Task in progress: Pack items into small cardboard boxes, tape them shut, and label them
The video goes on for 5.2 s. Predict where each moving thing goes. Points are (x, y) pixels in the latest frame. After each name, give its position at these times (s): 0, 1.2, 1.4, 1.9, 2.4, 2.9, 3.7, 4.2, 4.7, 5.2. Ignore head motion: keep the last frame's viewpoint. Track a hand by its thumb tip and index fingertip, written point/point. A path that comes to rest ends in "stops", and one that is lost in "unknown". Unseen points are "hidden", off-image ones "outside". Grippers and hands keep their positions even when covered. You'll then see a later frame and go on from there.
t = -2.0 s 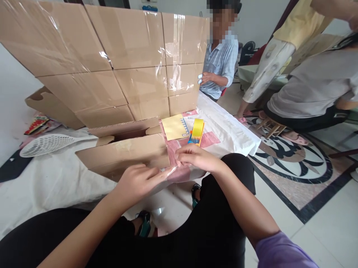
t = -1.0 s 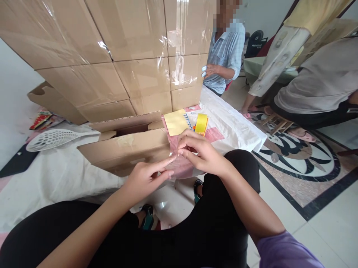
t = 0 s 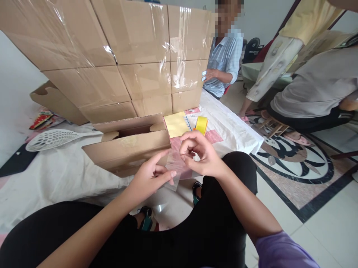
small brown cardboard box: (130, 145) (137, 153) (141, 151) stops
strip of clear tape: (176, 164) hidden (102, 107) (134, 130) (130, 131) (90, 152) (129, 134) (117, 144) (100, 142) (130, 143)
left hand: (175, 171)/(171, 152) (121, 140)/(120, 123) (113, 142)/(125, 128) (113, 142)/(119, 123) (115, 142)/(123, 125) (114, 143)/(121, 125) (117, 141)/(120, 122) stops

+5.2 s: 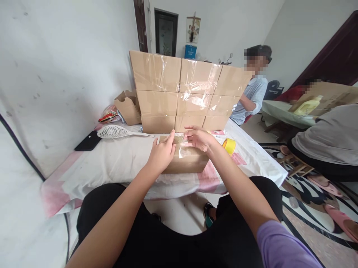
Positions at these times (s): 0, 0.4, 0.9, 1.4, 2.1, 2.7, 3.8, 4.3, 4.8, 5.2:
small brown cardboard box: (183, 156) (184, 155) (184, 156) (186, 155) (196, 146) (196, 146) (196, 146) (196, 146) (206, 151) (197, 152)
strip of clear tape: (182, 147) (184, 144) (185, 142) (197, 138) (200, 144) (185, 138) (190, 144) (196, 156) (253, 134) (226, 139)
left hand: (173, 144)/(175, 131) (173, 144)/(175, 131) (173, 145)/(175, 131) (174, 144)/(175, 132) (196, 155)/(194, 161) (190, 149)/(185, 146) (190, 161)/(187, 163) (192, 169)/(188, 172) (182, 147)/(181, 134) (184, 149)/(182, 142)
right hand: (185, 135)/(186, 126) (187, 134)/(188, 127) (189, 130)/(191, 121) (205, 132)/(207, 117) (209, 134)/(209, 119) (189, 131)/(187, 123) (200, 135)/(193, 122) (213, 147)/(206, 147) (255, 132)/(261, 115) (228, 141)/(223, 131)

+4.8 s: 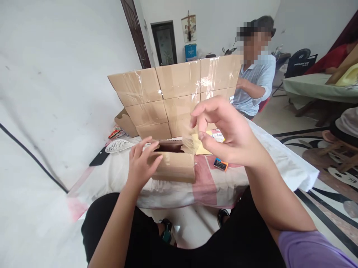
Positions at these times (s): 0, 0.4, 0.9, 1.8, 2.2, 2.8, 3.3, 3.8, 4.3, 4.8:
strip of clear tape: (191, 141) (183, 147) (173, 154) (173, 153) (172, 155) (173, 154) (172, 153) (173, 153) (173, 153) (172, 149)
left hand: (160, 155)/(158, 142) (167, 157)/(169, 149) (181, 167)/(172, 150) (180, 172)/(171, 150) (179, 170)/(172, 150) (177, 166)/(171, 151) (176, 164)/(172, 151) (171, 164)/(171, 151) (172, 166)/(171, 153) (172, 165)/(168, 154)
right hand: (197, 137)/(194, 118) (190, 147)/(175, 138) (177, 147)/(166, 140) (177, 144)/(167, 137) (175, 144)/(166, 138) (175, 143)/(165, 138) (176, 142)/(166, 136) (175, 142)/(167, 136) (176, 141)/(166, 135) (176, 139)/(171, 132)

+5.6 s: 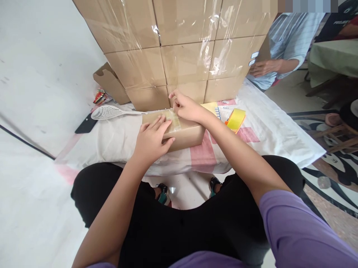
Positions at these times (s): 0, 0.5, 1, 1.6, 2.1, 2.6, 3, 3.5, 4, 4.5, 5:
left hand: (172, 137)/(172, 121) (173, 137)/(174, 121) (173, 137)/(174, 120) (168, 112)/(164, 101) (168, 109)/(164, 102) (168, 108)/(163, 103) (170, 104)/(166, 101) (170, 106)/(168, 103) (171, 109)/(171, 104) (170, 110)/(172, 106) (170, 109)/(168, 104)
right hand: (175, 109)/(170, 101) (174, 109)/(169, 101) (173, 108)/(168, 101) (172, 104)/(168, 98) (174, 103)/(170, 97) (175, 102)/(171, 95) (177, 103)/(171, 95) (179, 104)/(173, 95) (179, 105)/(176, 97) (180, 105)/(178, 99) (177, 106)/(186, 105)

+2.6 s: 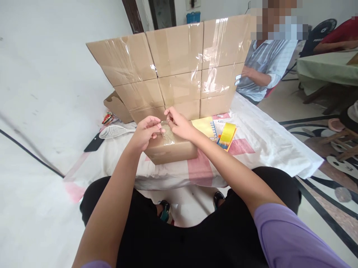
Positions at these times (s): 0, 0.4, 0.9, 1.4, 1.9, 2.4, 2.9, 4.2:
small brown cardboard box: (171, 145) (171, 143) (170, 143) (172, 144) (172, 143) (174, 142) (171, 139) (152, 140)
strip of clear tape: (167, 133) (168, 132) (168, 131) (168, 131) (167, 131) (169, 132) (149, 128) (149, 128)
left hand: (164, 128)/(159, 123) (165, 124)/(162, 121) (166, 125)/(165, 122) (167, 127)/(167, 122) (167, 128)/(168, 124) (167, 127)/(165, 123) (171, 133)/(174, 134) (150, 142)/(153, 137)
right hand: (170, 122)/(165, 117) (172, 122)/(166, 116) (174, 122)/(169, 115) (175, 123)/(171, 116) (175, 123)/(173, 118) (173, 123)/(181, 122) (210, 121)/(209, 122) (205, 141)/(206, 136)

